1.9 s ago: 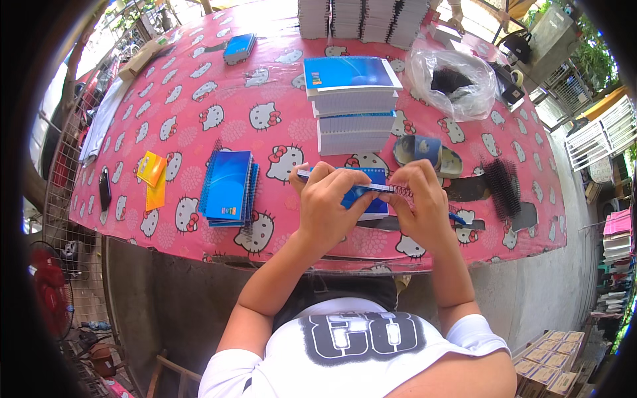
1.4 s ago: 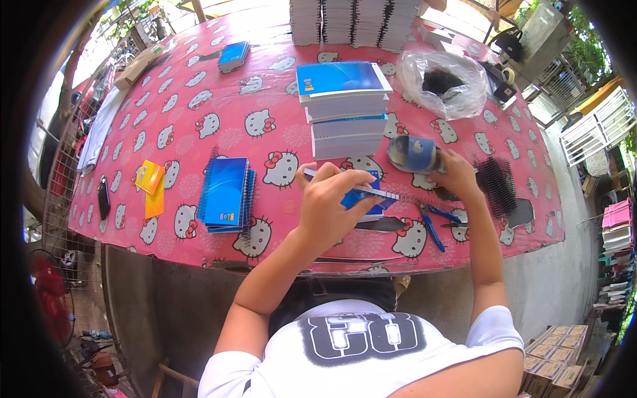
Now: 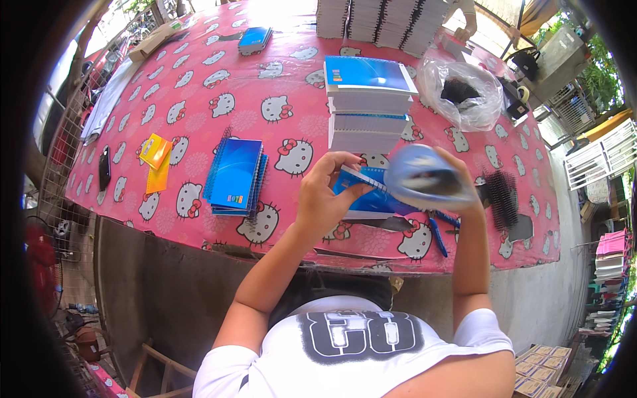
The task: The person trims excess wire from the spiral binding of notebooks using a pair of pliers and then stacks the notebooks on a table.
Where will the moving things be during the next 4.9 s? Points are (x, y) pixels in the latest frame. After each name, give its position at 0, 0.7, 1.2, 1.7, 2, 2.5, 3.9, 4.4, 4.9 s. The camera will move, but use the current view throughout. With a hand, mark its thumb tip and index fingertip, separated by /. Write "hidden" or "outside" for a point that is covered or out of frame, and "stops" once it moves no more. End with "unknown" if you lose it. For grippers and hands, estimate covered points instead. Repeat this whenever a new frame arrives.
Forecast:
blue slide sandal: (428, 179) (392, 151) (437, 169) stops
blue-handled pliers: (438, 227) (438, 227) (435, 219) (386, 233) (411, 218) (447, 218) stops
blue notebook: (373, 191) (378, 191) (355, 173) (355, 182) (323, 163) (212, 183) (229, 168) stops
blue notebook: (363, 203) (363, 203) (363, 203) (363, 203) (363, 203) (363, 203) (346, 177) (359, 184) (370, 183)
black spiral coil: (383, 187) (390, 185) (380, 171) (376, 185) (322, 146) (225, 188) hidden hidden hidden
left hand: (367, 188)/(356, 158) (348, 177)/(347, 156) (372, 208)/(374, 203) (360, 218)/(361, 209) (292, 185)/(277, 186) (219, 130)/(225, 106) (334, 171)/(325, 146) (316, 192)/(301, 155) (307, 191)/(304, 168)
right hand: (411, 184)/(415, 166) (407, 166)/(412, 145) (438, 222)/(451, 202) (382, 247)/(383, 225) (412, 230)/(411, 210) (354, 222)/(340, 203) (357, 210)/(350, 191) (374, 196)/(386, 183) (389, 188)/(404, 176)

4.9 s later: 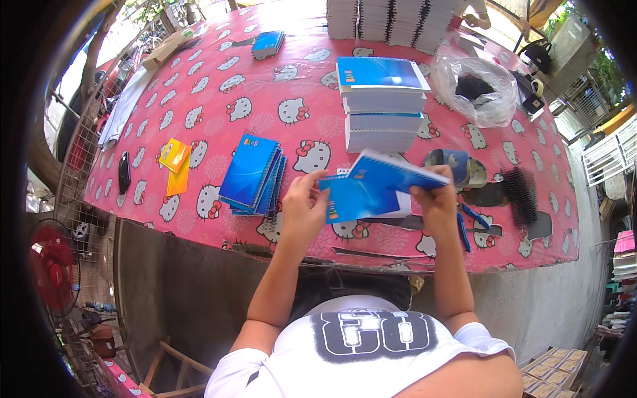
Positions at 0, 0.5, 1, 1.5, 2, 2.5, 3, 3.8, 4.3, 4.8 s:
blue slide sandal: (457, 168) (457, 168) (457, 168) (457, 168) (457, 168) (457, 168) (463, 162) (435, 159) (462, 158) (464, 183)
blue notebook: (388, 182) (392, 190) (402, 192) (398, 188) (395, 187) (391, 188) (395, 191) (398, 187) (400, 187) (416, 190)
black spiral coil: hidden hidden (516, 180) (445, 189) (443, 188) (429, 188) (440, 210) (420, 191) (434, 192) (429, 186)
left hand: (328, 191)/(325, 168) (398, 189)/(407, 175) (411, 189)/(412, 178) (408, 189)/(409, 179) (409, 188)/(410, 174) (405, 191)/(402, 178) (408, 200)/(404, 183) (401, 190)/(392, 166) (383, 179)/(371, 152) (397, 185)/(392, 177)
right hand: (408, 188)/(423, 176) (409, 198)/(417, 182) (513, 182)/(513, 174) (440, 193)/(443, 180) (436, 191)/(436, 181) (424, 190)/(429, 179) (477, 183)/(481, 167) (434, 175)/(433, 148) (432, 175)/(433, 150) (464, 183)/(489, 143)

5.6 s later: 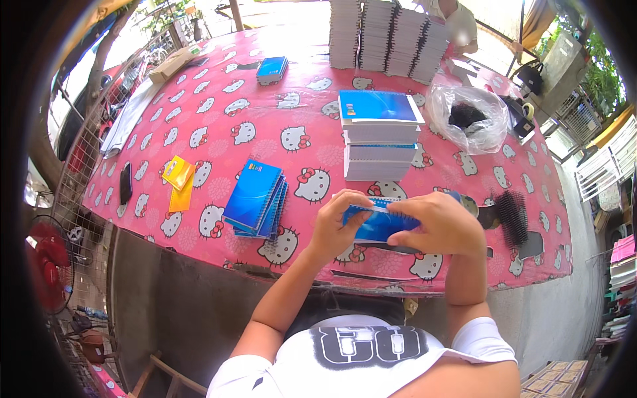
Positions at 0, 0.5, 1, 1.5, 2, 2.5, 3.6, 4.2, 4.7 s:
blue-handled pliers: (457, 240) (457, 240) (457, 240) (457, 240) (414, 260) (407, 253) (470, 250) stops
blue notebook: (383, 217) (376, 216) (372, 207) (391, 204) (378, 206) (377, 205) (250, 188) stops
blue notebook: (370, 233) (370, 233) (370, 233) (370, 233) (370, 233) (370, 233) (393, 213) (404, 208) (413, 207)
black spiral coil: (388, 210) (373, 205) (364, 195) (394, 194) (394, 211) (389, 198) hidden hidden hidden
left hand: (368, 211)/(368, 203) (367, 211)/(363, 196) (356, 206)/(353, 186) (366, 201)/(360, 193) (386, 238)/(377, 234) (357, 221)/(350, 225) (354, 219)/(345, 190) (349, 215)/(355, 195) (368, 194)/(369, 183)
right hand: (390, 233)/(399, 216) (383, 235)/(389, 214) (367, 225)/(372, 200) (448, 232)/(465, 206) (410, 273)/(418, 249) (417, 262)/(414, 248) (410, 213)/(419, 207) (419, 213)/(429, 205) (429, 203)/(437, 193)

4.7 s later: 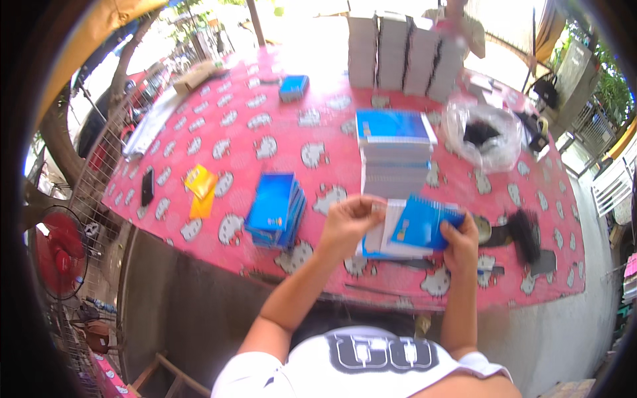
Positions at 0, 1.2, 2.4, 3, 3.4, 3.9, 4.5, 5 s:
blue slide sandal: (478, 228) (478, 228) (478, 228) (478, 228) (478, 228) (478, 228) (459, 224) (443, 219)
blue notebook: (422, 225) (394, 233) (405, 229) (401, 230) (403, 229) (400, 227) (408, 232) (406, 235)
black spiral coil: hidden hidden (445, 234) (437, 238) (423, 231) (418, 230) (437, 243) (438, 244)
left hand: (383, 212)/(386, 202) (384, 237)/(374, 200) (410, 237)/(409, 224) (410, 236)/(413, 222) (405, 233)/(409, 218) (404, 235)/(403, 225) (413, 240)/(409, 224) (409, 236)/(403, 220)
right hand: (442, 223)/(451, 213) (396, 240)/(409, 227) (438, 240)/(440, 226) (435, 237)/(429, 228) (422, 233)/(427, 225) (419, 230)/(423, 228) (473, 243)/(479, 224) (451, 218)/(453, 203)

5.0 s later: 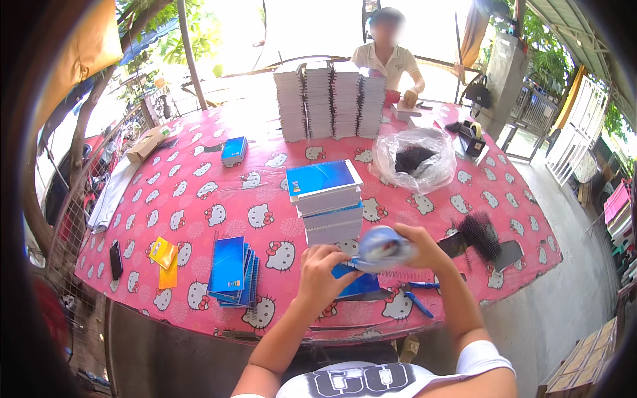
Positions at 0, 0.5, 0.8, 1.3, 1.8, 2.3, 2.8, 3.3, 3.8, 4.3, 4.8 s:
blue slide sandal: (384, 250) (360, 236) (360, 230) (404, 228) stops
blue-handled pliers: (416, 294) (416, 294) (416, 294) (416, 294) (391, 296) (347, 307) (407, 284) (421, 285) stops
blue notebook: (350, 273) (343, 274) (342, 276) (346, 276) (333, 269) (335, 271) (187, 259) (227, 265) stops
blue notebook: (360, 286) (360, 286) (360, 286) (360, 286) (360, 286) (360, 286) (360, 286) (355, 272) (332, 271) (331, 276) (337, 276)
black spiral coil: (386, 273) (351, 269) (348, 271) (352, 268) (350, 270) (351, 275) (190, 243) hidden hidden hidden hidden
left hand: (357, 272)/(347, 260) (319, 263)/(314, 247) (310, 258)/(313, 248) (320, 265)/(315, 256) (342, 295)/(339, 287) (338, 293)/(339, 287) (149, 241)/(143, 228) (248, 247)/(229, 210) (318, 279)/(298, 251) (321, 283)/(319, 262) (347, 276)/(345, 271)
right hand: (394, 246)/(393, 232) (377, 242)/(376, 228) (371, 245)/(365, 228) (418, 250)/(424, 233) (402, 310)/(405, 288) (365, 313)/(357, 307) (417, 284)/(424, 270) (377, 266)/(385, 261) (346, 281)/(363, 270) (337, 282)/(348, 271) (456, 238)/(466, 237)

